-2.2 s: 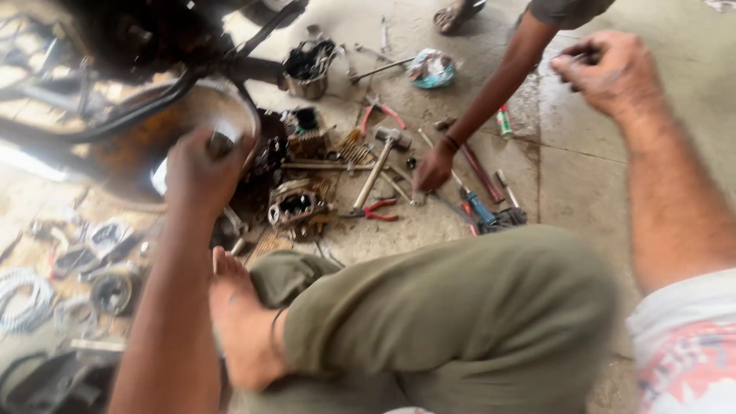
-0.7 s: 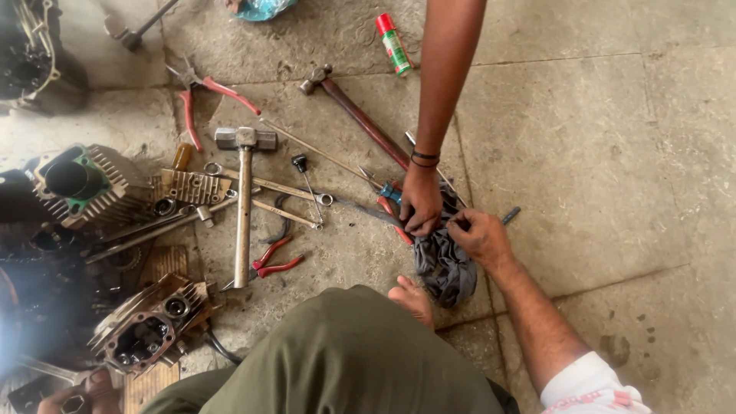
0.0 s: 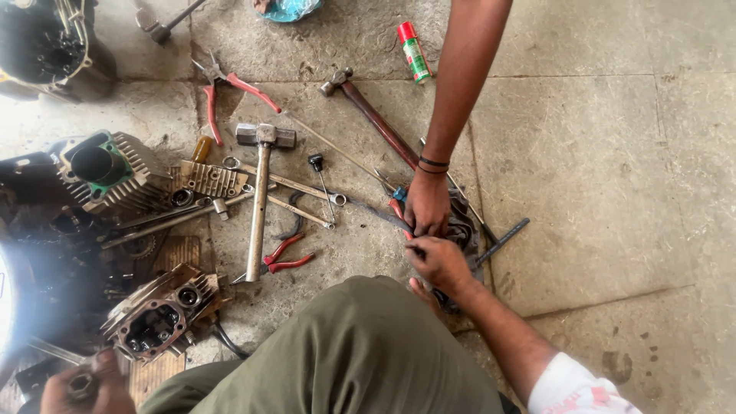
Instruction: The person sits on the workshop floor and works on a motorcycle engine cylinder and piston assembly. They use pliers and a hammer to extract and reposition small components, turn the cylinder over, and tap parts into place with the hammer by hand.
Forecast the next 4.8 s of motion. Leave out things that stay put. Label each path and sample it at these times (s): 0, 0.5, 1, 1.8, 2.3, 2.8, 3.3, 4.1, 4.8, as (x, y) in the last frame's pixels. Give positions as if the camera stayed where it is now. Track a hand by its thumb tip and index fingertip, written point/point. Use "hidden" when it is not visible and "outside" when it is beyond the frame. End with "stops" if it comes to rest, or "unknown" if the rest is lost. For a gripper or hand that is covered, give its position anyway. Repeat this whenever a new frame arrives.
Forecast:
finned metal cylinder head: (163, 314) (163, 314) (163, 314) (163, 337) (171, 346) (154, 348) (152, 351) (150, 353) (157, 344)
long steel socket: (81, 385) (54, 390) (103, 411) outside stops
small black valve spring: (187, 297) (187, 297) (187, 297) hidden hidden hidden hidden (184, 333) (239, 255)
left hand: (105, 368)/(108, 378) (127, 380)/(110, 380) outside/(77, 408) (197, 344)/(198, 339) (206, 335)/(211, 340) (184, 351)/(192, 348) (176, 351)/(183, 351) stops
right hand: (408, 251)/(411, 246) (359, 247)/(360, 239) (288, 262)/(283, 253) (212, 325)/(201, 320) (213, 331)/(201, 322) (202, 327)/(199, 318) (201, 336)/(191, 328) (199, 337)/(196, 321) (254, 244)/(241, 239)

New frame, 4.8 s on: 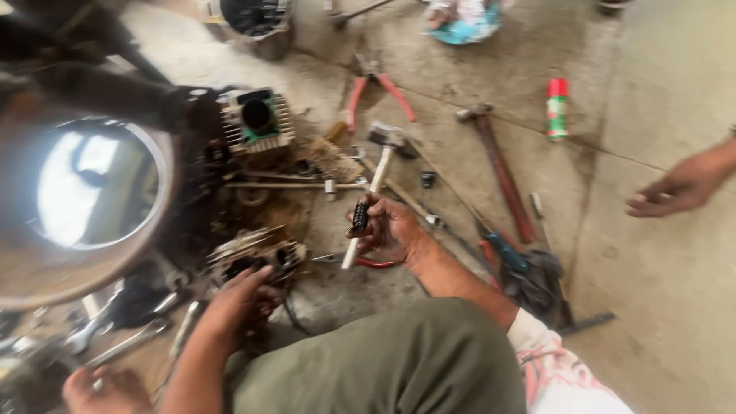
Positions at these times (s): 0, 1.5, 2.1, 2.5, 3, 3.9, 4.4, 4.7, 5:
finned metal cylinder head: (258, 260) (261, 262) (251, 270) (257, 271) (271, 268) (279, 246) (283, 243) (287, 241) (268, 235)
small black valve spring: (360, 216) (449, 109) stops
left hand: (271, 268)/(270, 278) (241, 257)/(260, 271) (217, 268)/(207, 258) (220, 258)/(213, 251) (236, 230)/(198, 206) (280, 275)/(257, 217) (279, 258)/(272, 204) (284, 263)/(272, 208) (288, 256)/(237, 223)
right hand: (372, 212)/(361, 204) (450, 141)/(457, 134) (391, 206)/(391, 196) (532, 189)/(536, 187) (377, 145)/(388, 123) (224, 113)/(233, 106) (285, 172)/(291, 165) (280, 173)/(290, 161) (287, 172)/(297, 157)

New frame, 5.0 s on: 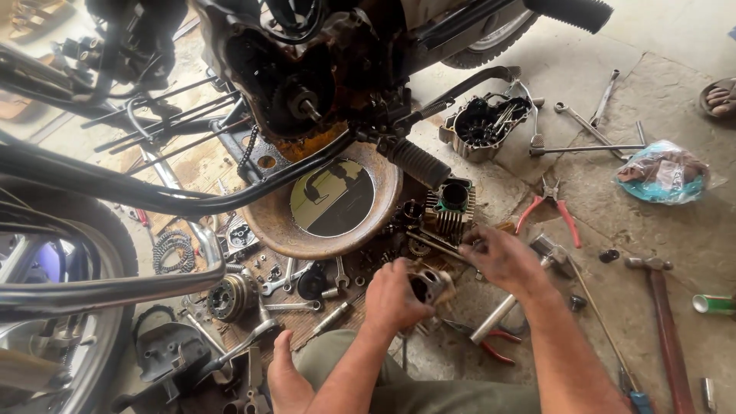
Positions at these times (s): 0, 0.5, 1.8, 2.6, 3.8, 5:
finned metal cylinder head: (423, 287) (388, 288) (418, 284) (426, 285) (421, 276) (424, 283)
left hand: (428, 311)/(401, 268) (387, 288)/(371, 299) (437, 292)/(447, 294) (446, 307)/(433, 290) (446, 310)/(431, 273) (457, 311)/(428, 265)
right hand: (462, 250)/(470, 243) (403, 314)/(411, 272) (446, 280)/(431, 257) (449, 275)/(460, 271) (452, 265)/(447, 261) (464, 295)/(442, 270)

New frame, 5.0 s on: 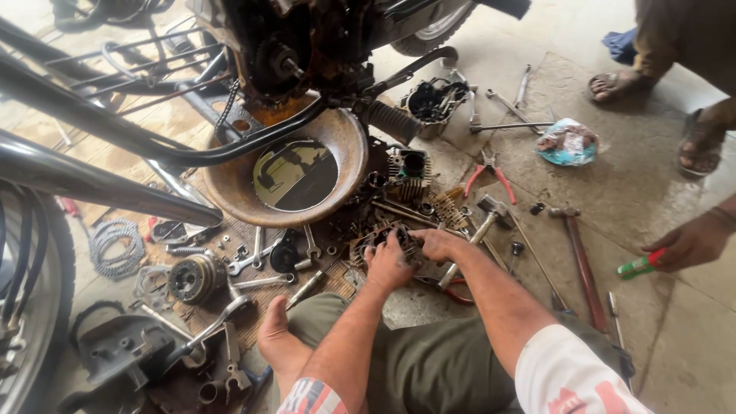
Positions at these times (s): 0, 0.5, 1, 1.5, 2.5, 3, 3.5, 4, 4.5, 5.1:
finned metal cylinder head: (389, 245) (393, 247) (377, 254) (375, 256) (389, 258) (381, 258) (368, 252) (370, 248) (382, 249) (384, 251)
dark grey rag: (618, 353) (618, 353) (618, 353) (618, 353) (618, 353) (618, 353) (615, 354) (611, 388) (644, 326) (644, 326)
left hand: (420, 265)/(391, 230) (417, 269)/(397, 237) (407, 274)/(391, 245) (401, 272)/(385, 253) (393, 255)/(387, 241) (382, 260)/(374, 240) (365, 255)/(360, 243) (368, 253)/(365, 236) (380, 248)/(377, 229) (356, 224)/(351, 214)
right hand: (424, 252)/(403, 235) (566, 216)/(560, 188) (572, 357)/(580, 344) (572, 303)/(579, 296) (527, 236)/(527, 228) (603, 320)/(604, 314) (556, 379)/(595, 362) (631, 387)/(639, 379) (517, 321)/(541, 295) (484, 228)/(489, 217)

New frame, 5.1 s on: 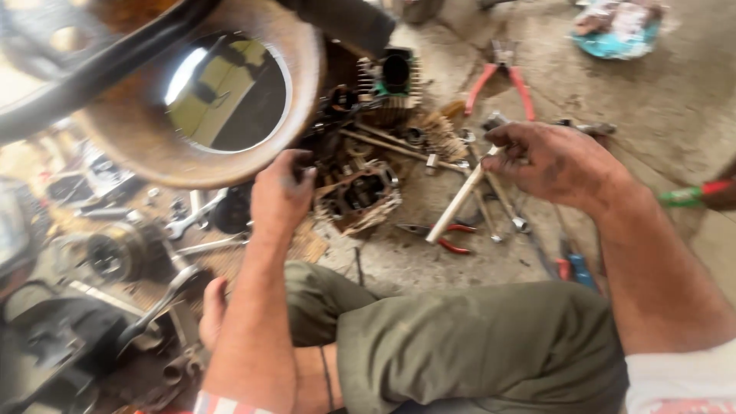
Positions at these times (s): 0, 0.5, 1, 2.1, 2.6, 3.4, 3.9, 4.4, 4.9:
small sledgehammer with steel handle: (467, 186) (467, 186) (467, 186) (493, 166) (560, 152) (487, 154) (476, 157) (474, 160) (480, 162)
long steel socket: hidden hidden hidden (429, 149) (423, 152) (417, 157) (417, 161) (421, 160) (424, 159)
left hand: (313, 168)/(306, 154) (276, 217)/(272, 215) (277, 226)/(275, 225) (402, 165)/(408, 143) (391, 168)/(400, 140) (419, 155)/(409, 162) (419, 163)/(411, 159) (435, 156)/(425, 155) (433, 156)/(425, 153)
right hand: (489, 165)/(497, 145) (455, 228)/(461, 206) (484, 169)/(495, 181) (466, 163)/(467, 172) (517, 138)/(511, 139) (471, 179)/(477, 180) (459, 184)/(475, 175) (465, 191)/(474, 199) (473, 190)/(484, 198)

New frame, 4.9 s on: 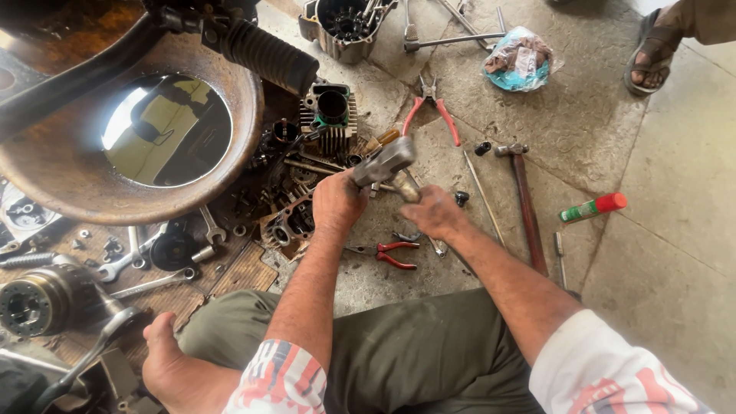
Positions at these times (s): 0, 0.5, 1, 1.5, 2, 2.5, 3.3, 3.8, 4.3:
small sledgehammer with steel handle: (406, 184) (430, 180) (440, 171) (432, 175) (435, 177) (436, 181) (438, 174) (435, 176) (435, 180)
right hand: (405, 211)/(415, 219) (412, 200)/(417, 207) (426, 194)/(431, 206) stops

